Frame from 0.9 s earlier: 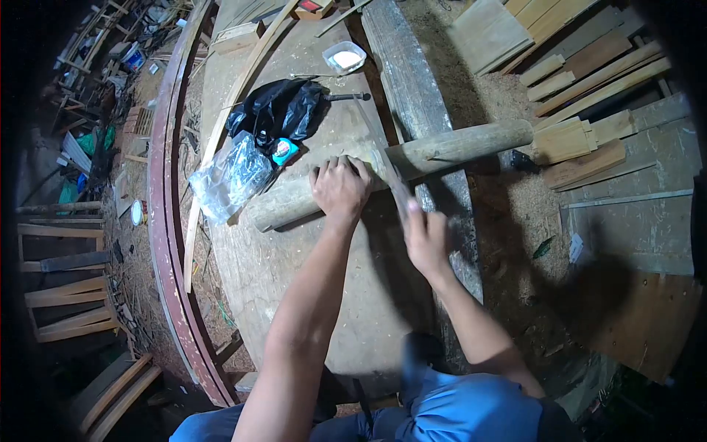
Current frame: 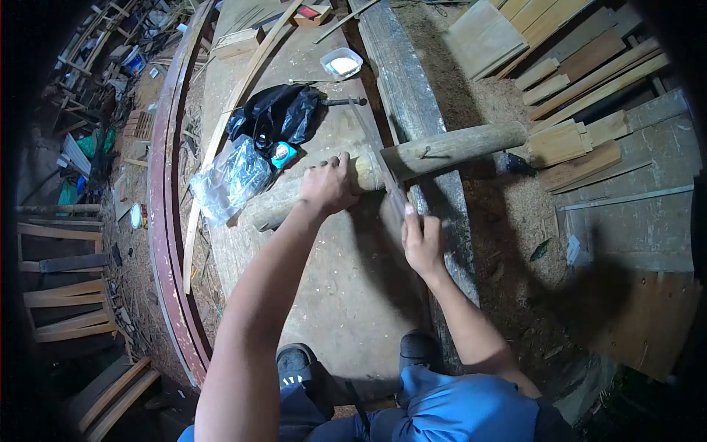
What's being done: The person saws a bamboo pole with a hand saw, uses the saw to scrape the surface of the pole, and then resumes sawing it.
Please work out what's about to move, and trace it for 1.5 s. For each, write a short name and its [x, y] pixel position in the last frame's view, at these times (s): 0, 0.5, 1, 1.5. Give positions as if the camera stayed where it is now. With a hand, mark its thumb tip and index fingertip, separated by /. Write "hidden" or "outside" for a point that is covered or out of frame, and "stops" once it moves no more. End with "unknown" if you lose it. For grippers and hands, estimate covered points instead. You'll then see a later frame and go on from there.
hand saw: [390, 182] [391, 190] [395, 199] [400, 217]
right hand: [409, 202]/[408, 238] [406, 209]/[407, 243] [412, 228]/[411, 260] [414, 245]/[414, 276]

